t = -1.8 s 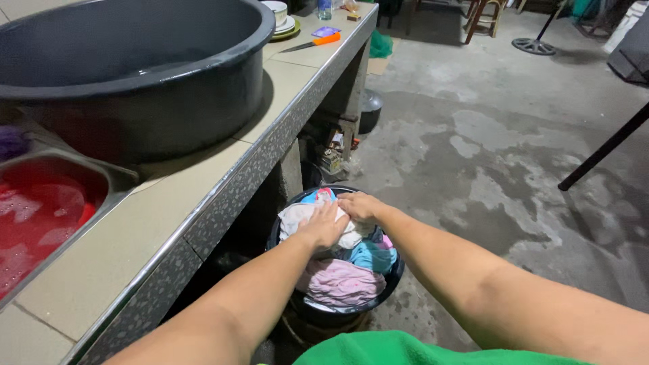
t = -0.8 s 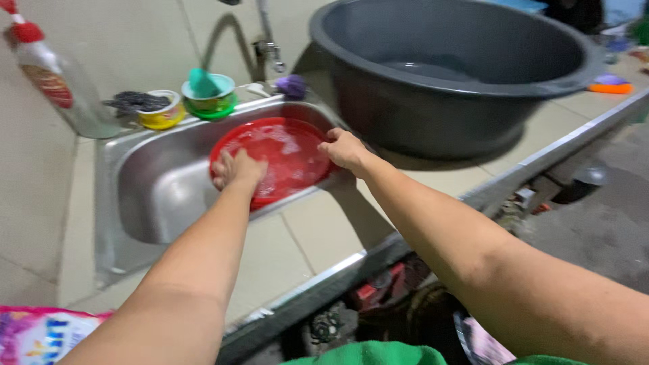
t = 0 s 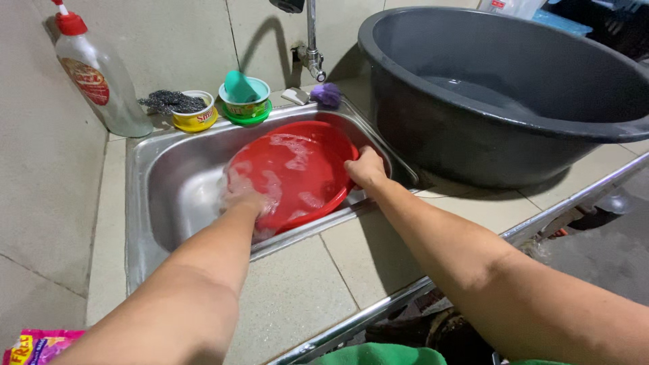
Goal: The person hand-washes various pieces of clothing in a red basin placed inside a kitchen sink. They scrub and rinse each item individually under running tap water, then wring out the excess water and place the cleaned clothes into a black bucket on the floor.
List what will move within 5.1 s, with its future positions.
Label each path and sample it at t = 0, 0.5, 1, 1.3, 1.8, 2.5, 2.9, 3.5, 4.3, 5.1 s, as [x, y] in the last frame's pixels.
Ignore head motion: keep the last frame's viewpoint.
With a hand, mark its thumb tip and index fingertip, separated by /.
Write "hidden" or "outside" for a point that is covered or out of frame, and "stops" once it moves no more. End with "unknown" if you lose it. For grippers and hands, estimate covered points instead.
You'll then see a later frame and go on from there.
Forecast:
red plastic basin: [291, 174] [295, 176] [299, 173] [304, 169] [292, 141] [236, 189] [261, 157] stops
large dark gray tub: [502, 93] [502, 93] [502, 93] [502, 93] [502, 93] [502, 93] [502, 93] [514, 93] [541, 85] [574, 55]
left hand: [268, 201]/[229, 171] [252, 212]/[229, 174] [267, 220]/[250, 195] [285, 219]/[269, 200] [295, 183]/[279, 170] [219, 176]/[194, 159] [392, 46]/[343, 57] [463, 80]/[430, 71] [439, 91]/[418, 102] [375, 137]/[333, 101]
right hand: [349, 165]/[356, 156] [348, 164]/[356, 158] [325, 138]/[336, 129] [301, 127]/[317, 109] [260, 94]/[268, 61] [305, 178]/[321, 170] [488, 97]/[466, 144] [568, 96]/[569, 108] [540, 154]/[564, 132] [477, 244]/[528, 219]

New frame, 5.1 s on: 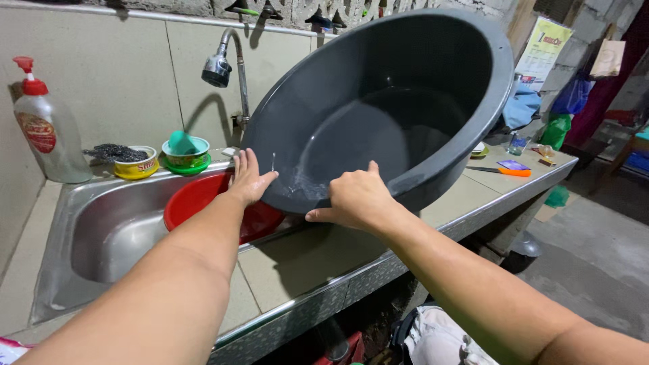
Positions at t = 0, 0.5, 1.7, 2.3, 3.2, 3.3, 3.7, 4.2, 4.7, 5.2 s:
large dark gray tub: [375, 117] [377, 115] [367, 112] [382, 115] [384, 93] [386, 94] [385, 91] [383, 94] [380, 88] [349, 79]
left hand: [276, 173]/[247, 149] [266, 187]/[240, 184] [274, 218]/[246, 209] [277, 215]/[258, 208] [290, 197]/[288, 203] [291, 197]/[288, 202] [290, 197]/[288, 202] [289, 197]/[288, 201] [286, 197]/[288, 198] [283, 198]/[285, 199]
right hand: [308, 221]/[347, 208] [279, 245]/[300, 226] [287, 270]/[285, 249] [280, 262]/[285, 243] [267, 239]/[270, 218] [267, 242]/[269, 220] [267, 239]/[271, 213] [289, 230]/[281, 209] [279, 219]/[270, 205] [279, 212]/[271, 198]

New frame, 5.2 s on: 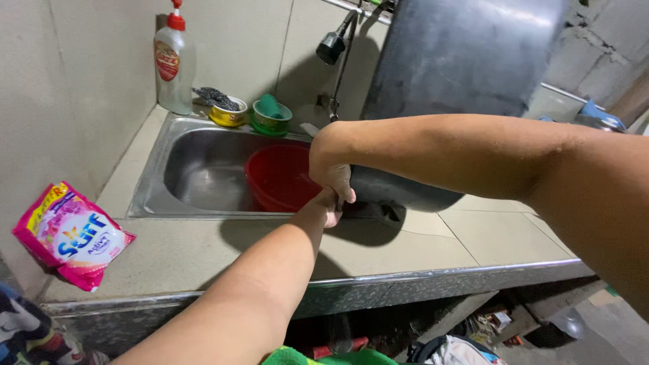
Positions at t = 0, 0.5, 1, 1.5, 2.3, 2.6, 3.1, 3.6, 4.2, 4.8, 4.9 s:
large dark gray tub: [456, 91] [486, 113] [471, 110] [460, 89] [498, 120] [483, 179] [473, 163] [467, 154] [413, 142] stops
left hand: [352, 190]/[353, 192] [357, 188]/[360, 188] [362, 185]/[365, 194] [344, 173]/[353, 177] [367, 168]/[357, 169] [390, 136]/[371, 124] [423, 146]/[402, 128] [380, 163]/[368, 140] [313, 164]/[301, 153] [283, 131]/[297, 135] [285, 130]/[297, 135]
right hand: [355, 201]/[349, 185] [365, 204]/[352, 192] [396, 215]/[378, 203] [354, 190]/[346, 185] [444, 190]/[416, 169] [458, 203]/[447, 174] [439, 176]/[439, 155] [414, 157]/[419, 135] [335, 116]/[343, 115] [284, 117]/[281, 122] [282, 116]/[281, 125]

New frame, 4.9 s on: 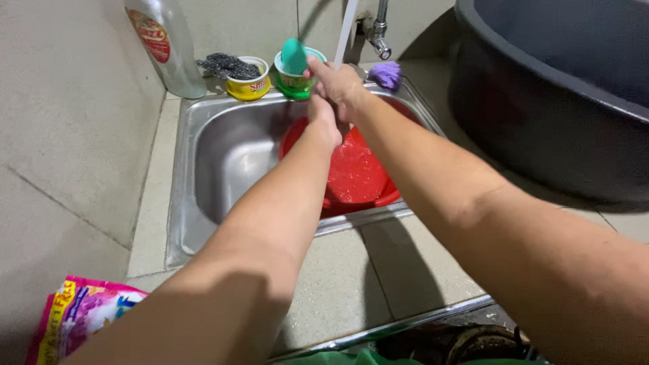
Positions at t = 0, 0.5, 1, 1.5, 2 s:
red plastic basin: [350, 168] [346, 145] [293, 98] [325, 157] [334, 165]
left hand: [318, 83]/[334, 86] [295, 132]/[291, 117] [277, 81]/[289, 38] [272, 169]/[264, 150] [292, 144]/[262, 133]
right hand: [310, 64]/[311, 80] [303, 125]/[293, 148] [312, 136]/[310, 133] [327, 150]/[325, 146] [329, 157]/[328, 156]

